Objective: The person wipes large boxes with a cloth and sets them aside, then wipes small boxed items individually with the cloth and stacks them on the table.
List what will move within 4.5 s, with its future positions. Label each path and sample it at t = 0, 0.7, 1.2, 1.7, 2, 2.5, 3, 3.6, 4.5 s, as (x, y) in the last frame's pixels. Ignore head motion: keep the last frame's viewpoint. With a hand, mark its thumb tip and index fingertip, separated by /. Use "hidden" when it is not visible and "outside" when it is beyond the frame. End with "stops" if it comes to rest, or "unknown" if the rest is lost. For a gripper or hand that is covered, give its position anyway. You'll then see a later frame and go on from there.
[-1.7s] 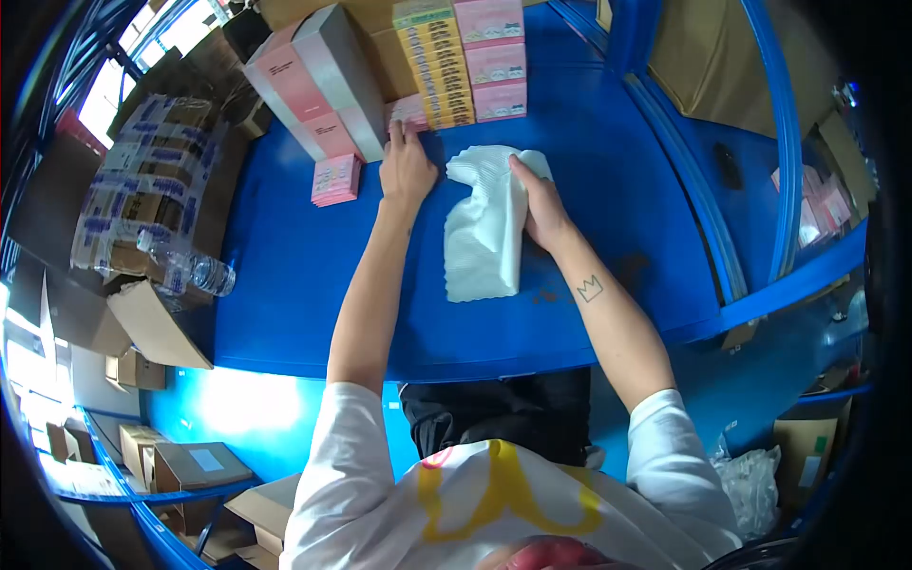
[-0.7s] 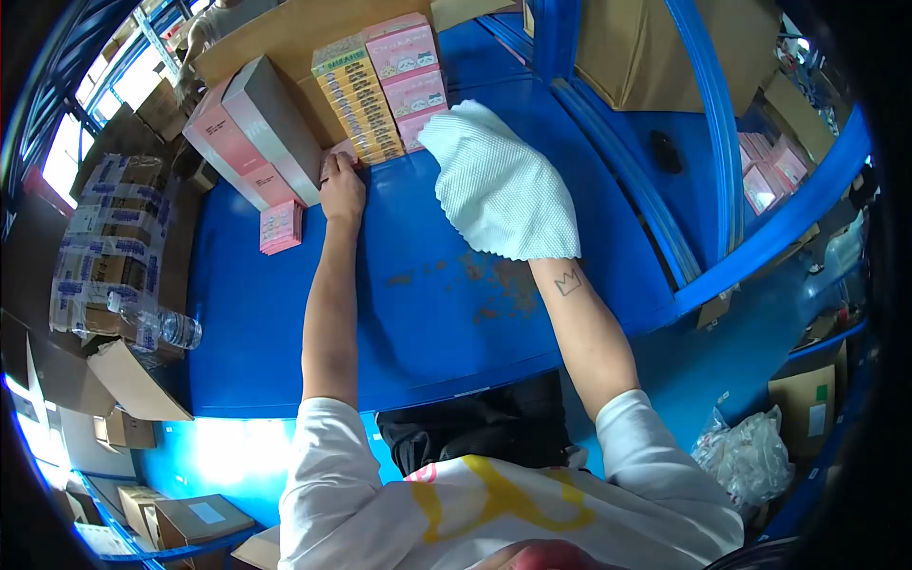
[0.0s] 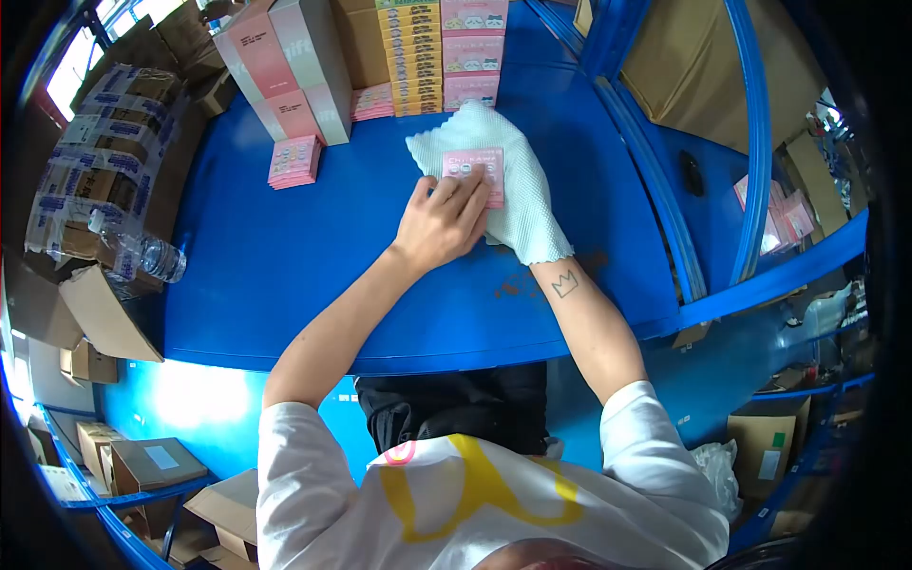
white cleaning cloth: (506, 178) (513, 210) (510, 201) (510, 205) (504, 200) (500, 204) stops
small flat pink packet: (473, 177) (492, 198) (474, 188) (450, 177) (388, 147) (284, 157) stops
left hand: (478, 206)/(486, 186) (500, 225)/(482, 161) (484, 208)/(479, 161) (454, 205)/(434, 198) (360, 149)/(368, 161) (270, 168)/(281, 170) (281, 168)/(293, 174) (277, 171)/(296, 182) (280, 168)/(300, 188)
right hand: (486, 158)/(482, 131) (513, 166)/(486, 154) (492, 155)/(479, 139) (494, 154)/(497, 144) (486, 173)/(491, 155) (507, 162)/(496, 168) (506, 162)/(491, 169) (499, 166)/(492, 175) (485, 171)/(494, 179)

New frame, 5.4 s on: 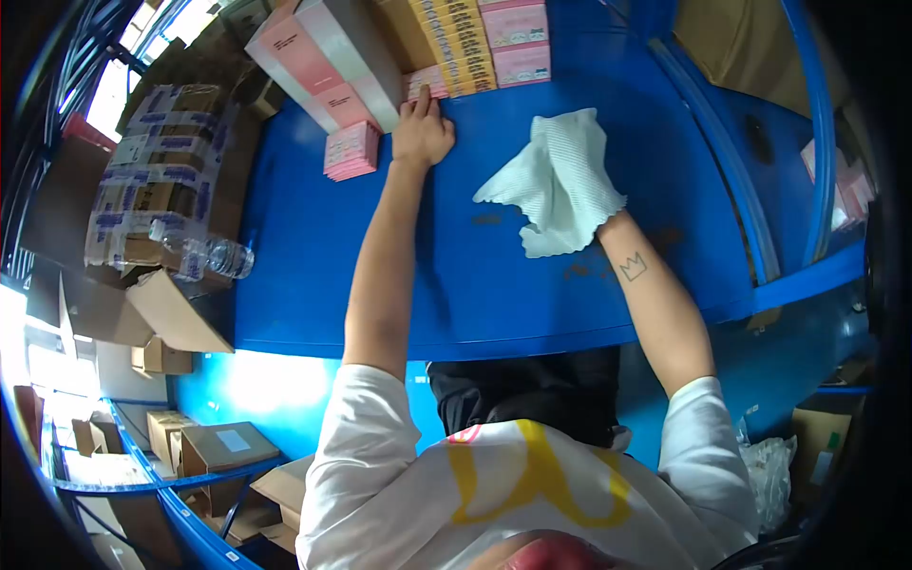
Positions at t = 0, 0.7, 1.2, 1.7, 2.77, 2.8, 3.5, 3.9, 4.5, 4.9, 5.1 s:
white cleaning cloth: (559, 182) (557, 182) (550, 181) (574, 172) (555, 193) (557, 191) (531, 197) (527, 184) stops
small flat pink packet: (425, 81) (425, 85) (437, 149) (526, 144) (520, 206) (523, 206) (474, 172) (408, 129) (343, 148) stops
left hand: (453, 118)/(438, 102) (444, 122)/(428, 107) (462, 195)/(436, 162) (522, 237)/(540, 202) (522, 217)/(502, 152) (519, 218)/(499, 152) (463, 178)/(465, 172) (375, 150)/(404, 172) (320, 164)/(343, 179) stops
right hand: (531, 127)/(552, 127) (531, 137)/(551, 127) (527, 143)/(542, 129) (568, 119)/(556, 97) (524, 167)/(516, 146) (522, 167)/(516, 146) (515, 158)/(510, 151) (527, 139)/(505, 146) (536, 145)/(518, 149) stops

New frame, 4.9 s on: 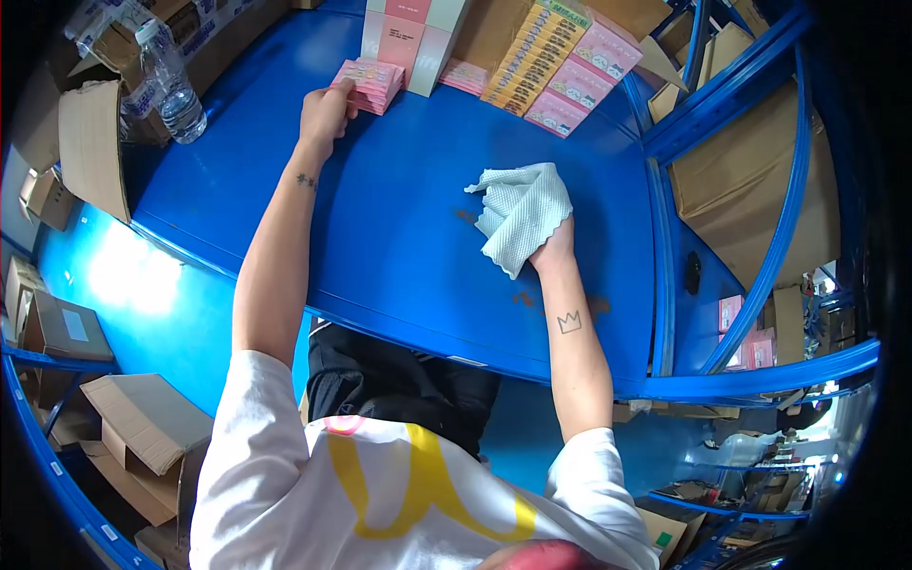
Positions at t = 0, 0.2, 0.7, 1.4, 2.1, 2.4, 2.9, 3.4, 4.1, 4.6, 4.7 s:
left hand: (344, 77)/(356, 103) (345, 80)/(359, 103) (362, 80)/(365, 109) (390, 90)/(349, 73) (394, 89)/(349, 74) (397, 90)/(351, 75) (400, 92)/(346, 60) (416, 119)/(414, 81) (472, 90)/(482, 68) (465, 97)/(472, 86) (470, 97)/(475, 87)

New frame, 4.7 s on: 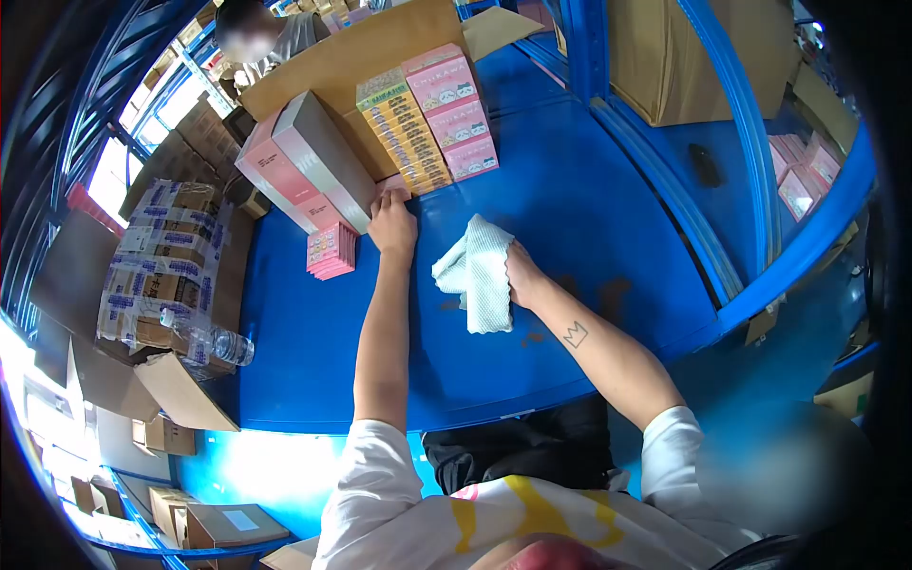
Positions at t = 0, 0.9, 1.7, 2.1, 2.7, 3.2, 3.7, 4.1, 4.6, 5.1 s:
white cleaning cloth: (480, 271) (482, 240) (498, 254) (457, 268) (489, 286) (479, 295) (487, 297) (484, 290) stops
small flat pink packet: (392, 190) (482, 265) (490, 262) (487, 264) (472, 268) (470, 265) (481, 270) (482, 268) (459, 237) (456, 228)
left hand: (399, 207)/(397, 196) (496, 283)/(497, 263) (500, 289)/(487, 258) (499, 290)/(480, 244) (488, 280)/(463, 234) (486, 279)/(433, 227) (492, 279)/(472, 235) (487, 279)/(473, 240) (457, 267)/(444, 244) (463, 265)/(430, 240)
right hand: (483, 232)/(469, 242) (497, 224)/(466, 229) (485, 228)/(484, 222) (471, 242)/(452, 237) (478, 248)/(461, 249) (474, 243)/(455, 249) (481, 242)/(475, 244) (483, 237)/(465, 244) (482, 235)/(481, 238) (484, 234)/(481, 241)

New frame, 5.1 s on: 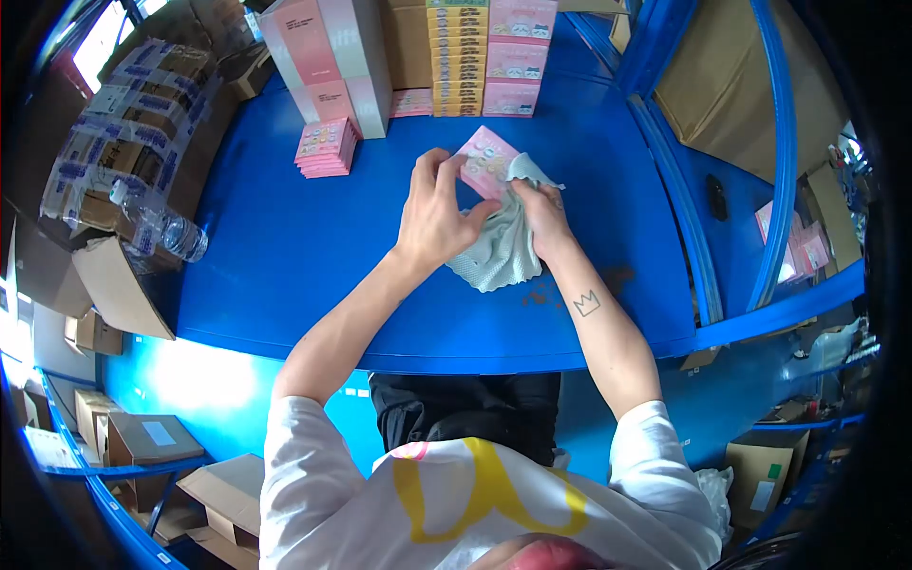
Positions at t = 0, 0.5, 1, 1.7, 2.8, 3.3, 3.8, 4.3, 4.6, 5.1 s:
small flat pink packet: (487, 161) (444, 129) (317, 129) (322, 134) stops
left hand: (490, 202)/(464, 164) (446, 167)/(416, 129) (327, 142)/(294, 145) (336, 150)/(302, 153) (339, 152)/(305, 146) (340, 151)/(307, 143) (341, 151)/(308, 141) (343, 152)/(310, 139) (344, 152)/(312, 137) (343, 148)/(307, 130)

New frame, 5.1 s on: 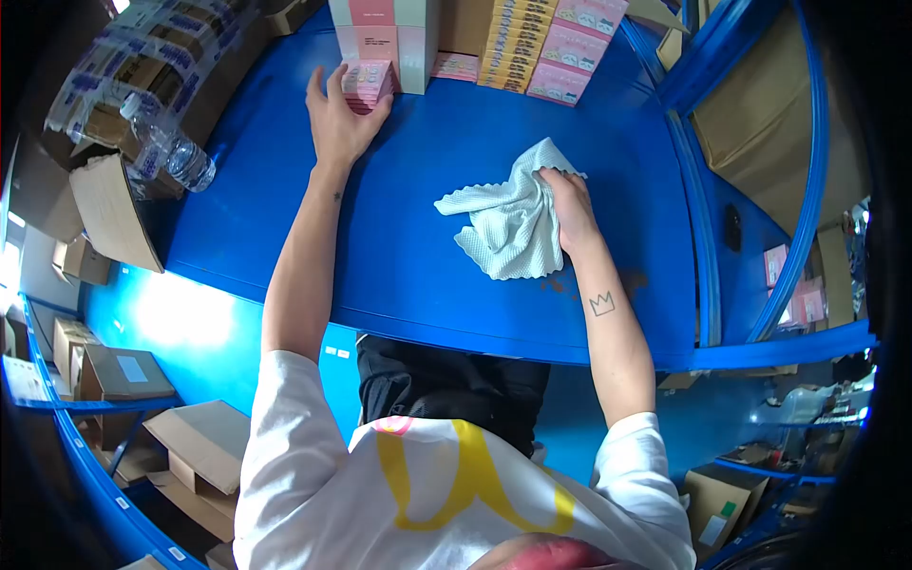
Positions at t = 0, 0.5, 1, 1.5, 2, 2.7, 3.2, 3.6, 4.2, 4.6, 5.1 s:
white cleaning cloth: (513, 215) (516, 213) (523, 212) (553, 195) (524, 191) (533, 238) (536, 242) (541, 239) (548, 216) (525, 217) (532, 230)
small flat pink packet: (456, 64) (456, 64) (454, 69) (459, 136) (491, 155) (552, 195) (543, 165) (539, 164) (523, 165) (515, 130) (520, 152)
left hand: (382, 95)/(348, 70) (469, 93)/(473, 74) (479, 92)/(470, 68) (475, 138)/(446, 116) (441, 148)/(425, 120) (558, 221)/(560, 175) (548, 198)/(554, 151) (537, 177)/(521, 138) (512, 165)/(516, 160) (491, 126)/(503, 119) (504, 151)/(488, 126)
right hand: (541, 166)/(534, 175) (544, 162)/(529, 176) (543, 164)/(532, 187) (631, 156)/(584, 147) (627, 156)/(572, 137) (582, 158)/(544, 135) (556, 161)/(535, 155) (557, 158)/(553, 156) (586, 165)/(546, 118) (539, 172)/(540, 135) (550, 159)/(535, 166)

